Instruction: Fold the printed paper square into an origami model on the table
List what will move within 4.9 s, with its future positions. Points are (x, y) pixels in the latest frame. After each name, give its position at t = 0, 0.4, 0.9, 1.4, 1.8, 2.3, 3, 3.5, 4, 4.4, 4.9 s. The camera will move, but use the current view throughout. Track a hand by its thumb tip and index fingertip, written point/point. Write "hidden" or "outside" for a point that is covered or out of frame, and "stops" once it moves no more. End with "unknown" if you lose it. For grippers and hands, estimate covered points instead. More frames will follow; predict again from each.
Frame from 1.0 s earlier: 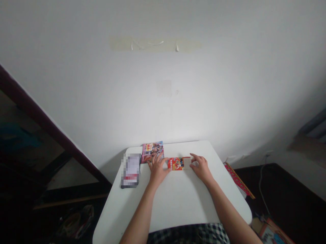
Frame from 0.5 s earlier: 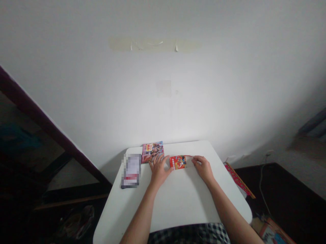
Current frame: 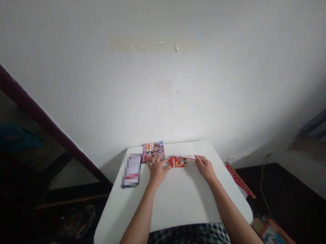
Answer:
left hand: (169, 167)/(169, 163) (172, 166)/(170, 165) (171, 167)/(171, 159) (172, 168)/(174, 162) (178, 174)/(175, 161) (178, 176)/(177, 166) (177, 170)/(175, 163) (177, 170)/(174, 169) (175, 167)/(173, 168) (174, 165)/(172, 169) (173, 165)/(172, 165)
right hand: (197, 157)/(194, 164) (192, 167)/(191, 166) (192, 169)/(185, 164) (190, 170)/(186, 167) (188, 173)/(185, 163) (188, 178)/(184, 162) (192, 165)/(189, 162) (191, 166)/(189, 163) (191, 165)/(189, 165) (192, 164)/(189, 165) (188, 166)/(189, 165)

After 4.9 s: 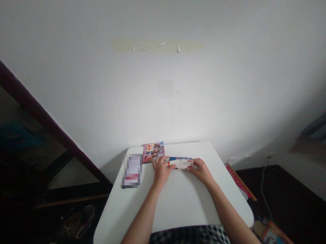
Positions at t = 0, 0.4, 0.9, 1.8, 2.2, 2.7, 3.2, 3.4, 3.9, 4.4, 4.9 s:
left hand: (174, 166)/(173, 166) (176, 167)/(175, 166) (175, 167)/(172, 169) (174, 169)/(177, 161) (175, 170)/(178, 164) (175, 169)/(177, 162) stops
right hand: (188, 167)/(189, 166) (191, 166)/(191, 165) (190, 164)/(190, 161) (190, 165)/(190, 159) (188, 166)/(188, 163) (186, 168)/(188, 163) stops

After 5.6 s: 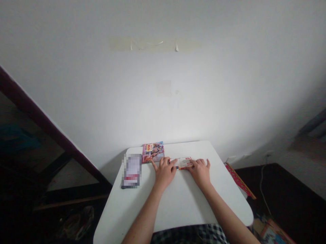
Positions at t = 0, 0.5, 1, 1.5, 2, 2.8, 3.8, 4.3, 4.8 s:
left hand: (174, 167)/(178, 161) (174, 167)/(178, 161) (175, 166)/(178, 160) (175, 168)/(177, 160) (175, 168)/(176, 160) (180, 169)/(176, 160) stops

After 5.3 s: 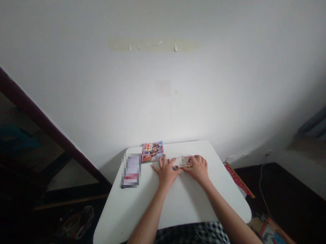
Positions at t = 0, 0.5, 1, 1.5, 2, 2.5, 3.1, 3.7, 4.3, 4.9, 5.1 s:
left hand: (179, 170)/(175, 159) (177, 170)/(173, 161) (172, 169)/(171, 161) (171, 169)/(170, 160) (170, 170)/(170, 161) (174, 169)/(171, 161) (174, 169)/(170, 161) (174, 169)/(170, 161) (174, 170)/(170, 160) (179, 168)/(172, 161) (179, 169)/(172, 162)
right hand: (184, 167)/(189, 161) (185, 168)/(190, 161) (185, 167)/(190, 160) (185, 168)/(190, 161) (185, 167)/(189, 161) (183, 167)/(189, 161) (188, 167)/(189, 160) (193, 165)/(189, 160) (188, 166)/(189, 162) (185, 167)/(189, 161) (184, 167)/(189, 161)

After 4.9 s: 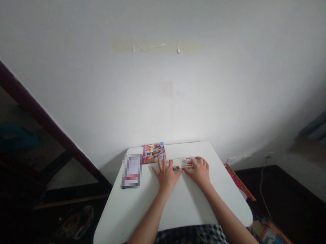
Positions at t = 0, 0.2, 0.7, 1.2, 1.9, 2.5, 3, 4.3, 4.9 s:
left hand: (180, 169)/(173, 162) (180, 170)/(173, 163) (180, 170)/(172, 163) (179, 170)/(172, 162) (173, 170)/(168, 162) stops
right hand: (186, 168)/(190, 162) (185, 168)/(190, 162) (185, 168)/(191, 162) (185, 168)/(191, 161) (186, 168)/(191, 162) (186, 167)/(191, 162) (185, 168)/(191, 163) (191, 167)/(191, 161) (195, 165)/(191, 162)

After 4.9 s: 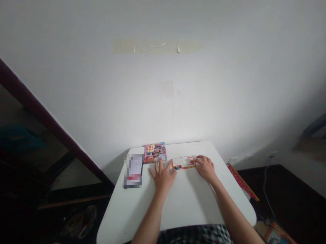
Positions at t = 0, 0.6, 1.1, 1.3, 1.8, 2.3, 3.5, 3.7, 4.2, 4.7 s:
left hand: (173, 171)/(171, 161) (181, 169)/(178, 162) (182, 169)/(179, 163) (183, 170)/(179, 163) (174, 170)/(170, 162) (172, 170)/(171, 162) (175, 171)/(174, 160) (176, 172)/(177, 163) (177, 173)/(176, 163) (177, 173)/(179, 165)
right hand: (197, 165)/(192, 161) (189, 167)/(192, 161) (187, 167)/(191, 159) (188, 168)/(192, 160) (192, 167)/(192, 161) (194, 166)/(193, 161) (197, 171)/(190, 162) stops

